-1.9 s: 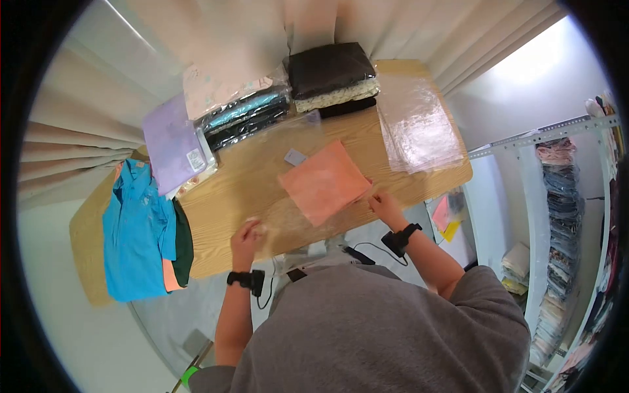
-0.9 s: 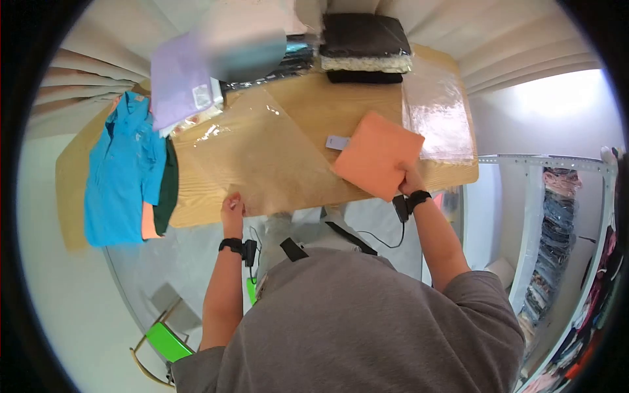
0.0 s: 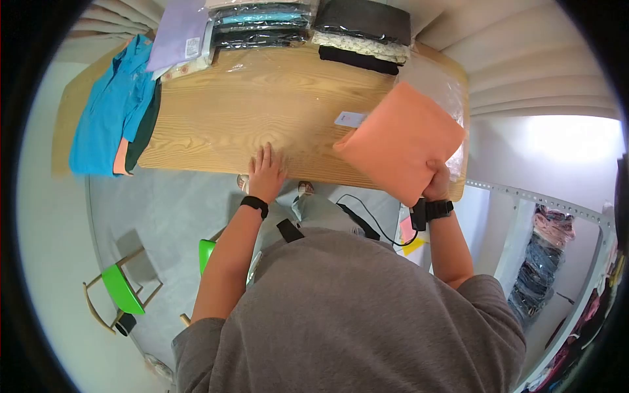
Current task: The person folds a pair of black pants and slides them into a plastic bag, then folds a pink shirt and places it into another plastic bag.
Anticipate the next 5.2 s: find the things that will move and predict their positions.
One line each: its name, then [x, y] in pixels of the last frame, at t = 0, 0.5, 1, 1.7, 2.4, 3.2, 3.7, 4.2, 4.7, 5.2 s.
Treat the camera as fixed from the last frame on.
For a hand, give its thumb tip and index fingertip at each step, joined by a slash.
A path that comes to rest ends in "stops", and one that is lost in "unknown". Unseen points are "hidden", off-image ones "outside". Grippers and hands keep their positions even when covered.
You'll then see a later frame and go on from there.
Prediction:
folded salmon-pink shirt: [401, 142] [388, 158] [382, 163] [323, 165] [313, 163] [292, 150] [279, 145] [266, 150] [250, 138] [255, 109]
clear plastic bag: [274, 116] [276, 125] [277, 124] [266, 122] [262, 114] [252, 111] [242, 120] [230, 123] [228, 120] [246, 115]
left hand: [285, 172]/[281, 151] [296, 196]/[298, 178] [290, 172]/[287, 153] [272, 159]/[278, 135] [269, 162]/[272, 135] [263, 173]/[254, 155] [252, 183]/[251, 189] [248, 185]/[247, 187] [242, 190]/[242, 191] [268, 185]/[265, 190]
right hand: [429, 162]/[419, 142] [417, 175]/[405, 154] [411, 179]/[401, 158] [345, 167]/[336, 157] [332, 156]/[320, 152] [313, 142]/[307, 145] [298, 131]/[291, 135] [280, 139]/[271, 129] [263, 127]/[258, 120] [268, 117]/[266, 113]

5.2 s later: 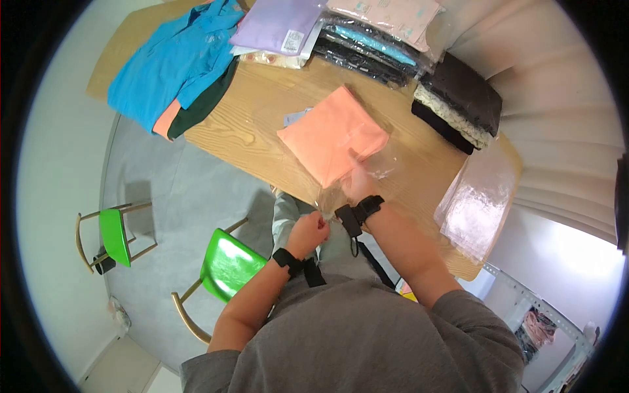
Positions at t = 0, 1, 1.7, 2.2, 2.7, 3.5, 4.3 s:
folded salmon-pink shirt: [332, 136] [306, 122] [307, 128] [307, 128] [343, 144] [347, 147] [344, 159]
clear plastic bag: [332, 149] [312, 138] [311, 147] [317, 153] [349, 163] [356, 172] [350, 166]
left hand: [324, 223]/[319, 226] [306, 233]/[300, 233] [263, 210]/[263, 206] [269, 174]/[273, 179] [292, 177]/[291, 181] [290, 198]/[305, 186] [284, 183]/[288, 190]
right hand: [347, 155]/[344, 148] [310, 144]/[308, 141] [348, 222]/[340, 215] [370, 159]/[370, 164] [396, 183]/[392, 187] [397, 201]/[388, 187] [395, 192]/[392, 193]

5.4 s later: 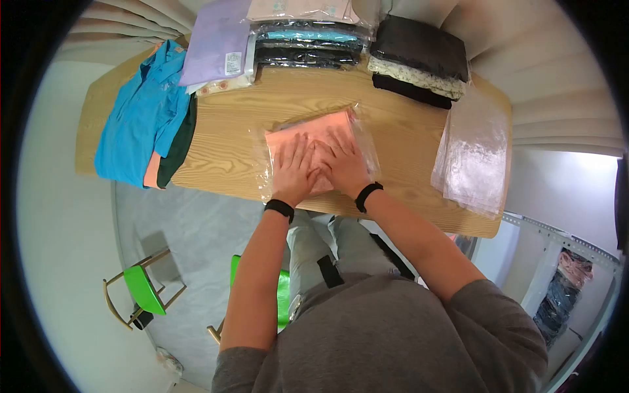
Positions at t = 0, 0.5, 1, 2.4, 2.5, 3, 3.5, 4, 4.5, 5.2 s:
folded salmon-pink shirt: [313, 154] [310, 150] [310, 147] [310, 142] [310, 140] [311, 141] [309, 145] [314, 143] [313, 153] [313, 161]
clear plastic bag: [314, 154] [309, 145] [308, 141] [305, 132] [307, 129] [310, 131] [307, 140] [313, 140] [315, 152] [311, 158]
left hand: [319, 169]/[313, 142] [315, 166]/[309, 139] [307, 160]/[304, 135] [305, 160]/[309, 139] [305, 162]/[309, 140] [303, 163]/[308, 141] [280, 159]/[288, 143] [282, 193]/[287, 176] [244, 135]/[247, 142] [268, 165]/[266, 170]
right hand: [322, 164]/[319, 144] [320, 158]/[316, 140] [324, 157]/[316, 135] [320, 159]/[317, 140] [320, 159]/[318, 141] [320, 159]/[319, 141] [358, 171]/[351, 152] [367, 173]/[358, 157] [379, 134]/[374, 141] [352, 154]/[354, 159]

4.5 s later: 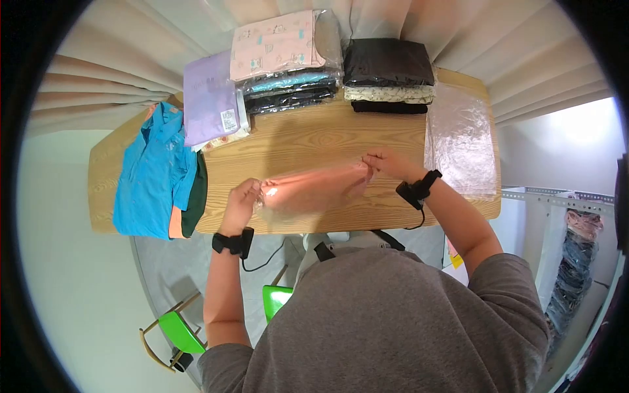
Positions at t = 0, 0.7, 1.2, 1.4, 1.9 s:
left hand: [256, 185]/[259, 189] [280, 202]/[278, 206] [277, 201]/[280, 207] [283, 210]/[284, 212] [292, 221]/[284, 212]
right hand: [364, 159]/[363, 164] [349, 177]/[352, 180] [359, 172]/[361, 181] [357, 183]/[360, 191] [361, 193]/[364, 193]

